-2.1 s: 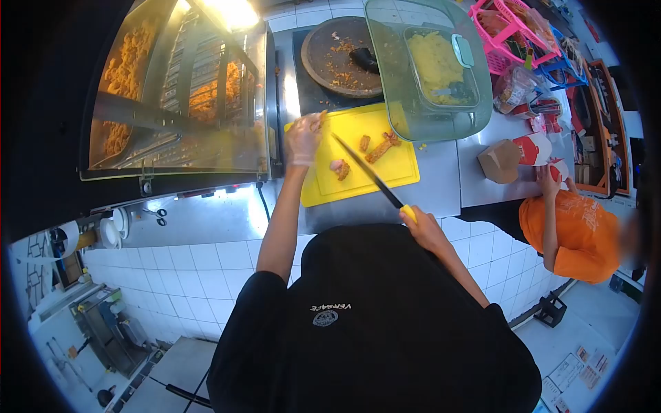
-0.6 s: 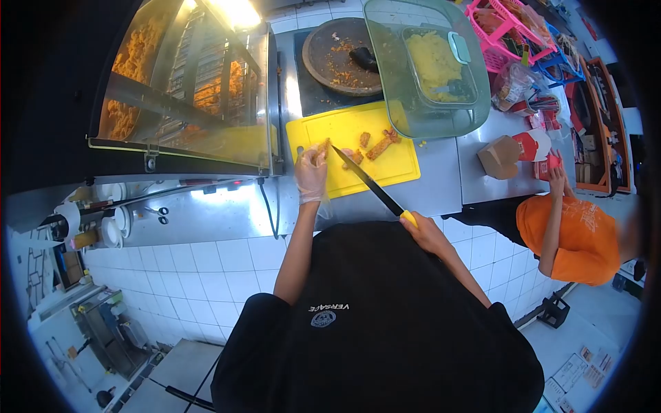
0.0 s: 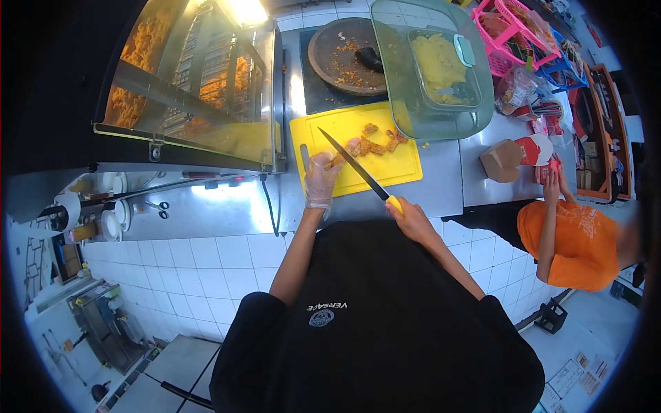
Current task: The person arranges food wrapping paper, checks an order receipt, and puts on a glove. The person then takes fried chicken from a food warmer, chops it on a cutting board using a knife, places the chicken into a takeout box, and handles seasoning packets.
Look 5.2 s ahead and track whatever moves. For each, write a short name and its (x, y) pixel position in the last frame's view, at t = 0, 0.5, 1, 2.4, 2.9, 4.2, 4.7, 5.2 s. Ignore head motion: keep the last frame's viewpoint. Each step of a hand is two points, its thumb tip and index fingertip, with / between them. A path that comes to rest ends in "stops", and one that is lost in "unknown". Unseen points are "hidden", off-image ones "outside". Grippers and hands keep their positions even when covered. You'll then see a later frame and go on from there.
yellow-handled knife: (360, 169) (353, 165) (349, 163) (346, 223) (316, 236) (348, 201) (372, 178) (355, 158)
fried chicken strip: hidden hidden hidden (54, 208) (52, 176) (325, 177) (343, 152) (341, 155)
left hand: (337, 162)/(331, 159) (338, 165)/(330, 169) (336, 163)/(329, 165) (62, 212)/(56, 211) (52, 181)/(47, 179) (328, 179)/(321, 181) (347, 156)/(340, 152) (338, 161)/(331, 154)
right hand: (390, 206)/(397, 208) (381, 200)/(392, 201) (377, 194)/(387, 197) (337, 255)/(346, 257) (312, 264)/(320, 268) (358, 239)/(368, 242) (381, 222)/(385, 227) (377, 197)/(385, 202)

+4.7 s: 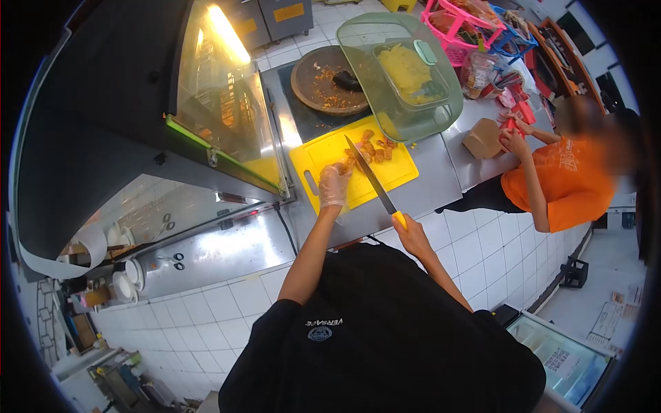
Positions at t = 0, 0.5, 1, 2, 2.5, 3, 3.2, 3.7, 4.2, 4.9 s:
yellow-handled knife: (377, 183) (358, 169) (352, 171) (353, 177) (349, 178) (359, 177) (382, 187) (294, 246) (221, 252) (224, 248)
left hand: (349, 170)/(342, 168) (342, 177)/(334, 172) (339, 176)/(330, 169) (342, 182)/(335, 180) (340, 182)/(334, 186) (344, 181)/(337, 180) (339, 191)/(334, 186) (216, 261)/(214, 259) (118, 245)/(117, 246) (110, 269)/(104, 269)
right hand: (395, 219)/(400, 224) (386, 198)/(393, 202) (379, 197)/(388, 199) (383, 203)/(388, 209) (378, 204)/(385, 209) (387, 204)/(390, 209) (406, 221)/(408, 226) (332, 261)/(341, 250) (246, 266)/(247, 254) (256, 261)/(253, 252)

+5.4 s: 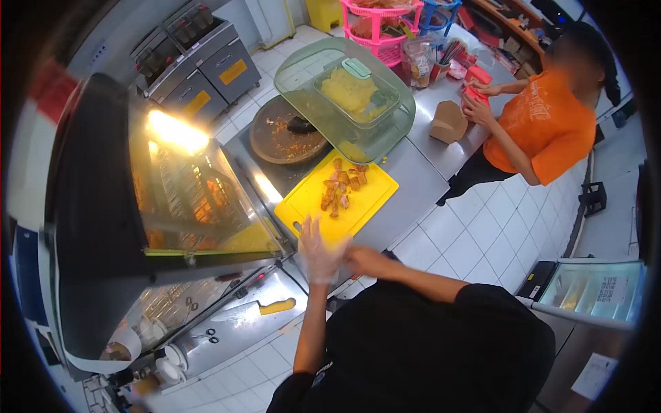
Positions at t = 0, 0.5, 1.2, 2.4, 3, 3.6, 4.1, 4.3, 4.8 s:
chopped fried chicken pieces: (343, 186) (348, 176) (343, 185) (307, 188) (445, 105) (447, 121) (443, 124) stops
left hand: (348, 239)/(319, 217) (369, 179)/(360, 159) (356, 189)/(349, 177) (304, 177)/(307, 173) (448, 92)/(446, 89) (453, 102)/(454, 96) (443, 85)/(445, 83) (400, 165)/(391, 165) (331, 177)/(323, 170)
right hand: (347, 264)/(346, 261) (430, 201)/(428, 201) (428, 198)/(426, 198) (443, 207)/(440, 209) (474, 188)/(470, 190) (480, 194)/(476, 196) (475, 197)/(471, 199) (466, 201)/(462, 203) (450, 207)/(447, 209)

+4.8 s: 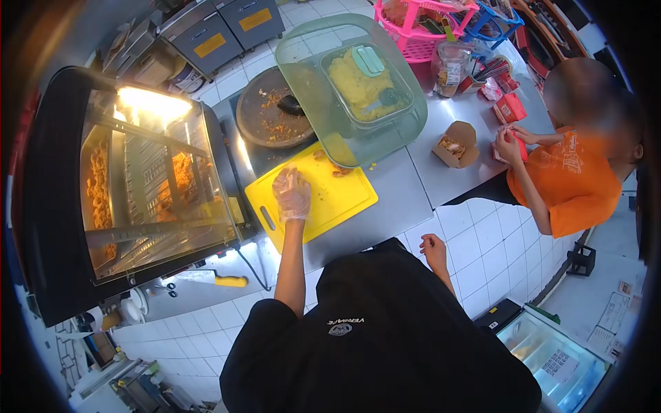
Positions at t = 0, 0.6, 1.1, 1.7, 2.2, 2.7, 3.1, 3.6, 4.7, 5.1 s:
left hand: (305, 176)/(298, 166) (351, 170)/(336, 144) (328, 169)/(322, 175) (436, 156)/(428, 151) (461, 145)/(459, 139) (458, 135)/(453, 134) (408, 153)/(402, 147) (390, 218)/(381, 203) (470, 74)/(436, 50) (452, 65)/(440, 58)
right hand: (426, 237)/(422, 238) (424, 240)/(420, 241) (424, 244)/(421, 244) (442, 236)/(438, 237) (460, 245)/(456, 244) (473, 224)/(469, 225) (422, 209)/(424, 190) (368, 175)/(370, 173) (479, 57)/(476, 54) (468, 46)/(468, 46)

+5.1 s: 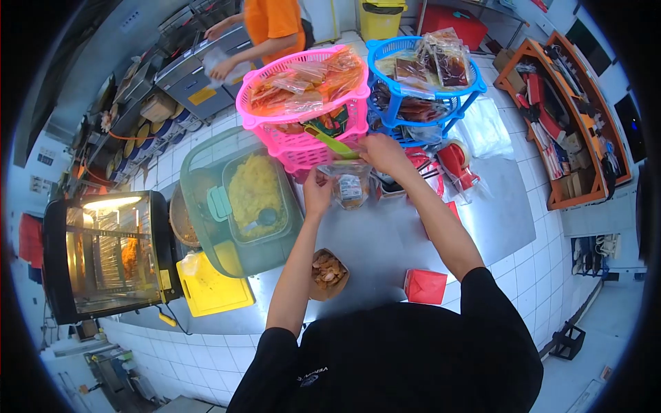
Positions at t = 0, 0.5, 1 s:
clear seasoning pouch: (347, 185) (322, 191) (314, 195)
green plastic spoon: (333, 142) (326, 154) (324, 168)
left hand: (339, 181)/(328, 170) (309, 177)/(297, 159) (329, 214)/(304, 179)
right hand: (364, 152)/(368, 149) (338, 186)/(342, 184) (323, 174)/(329, 168)

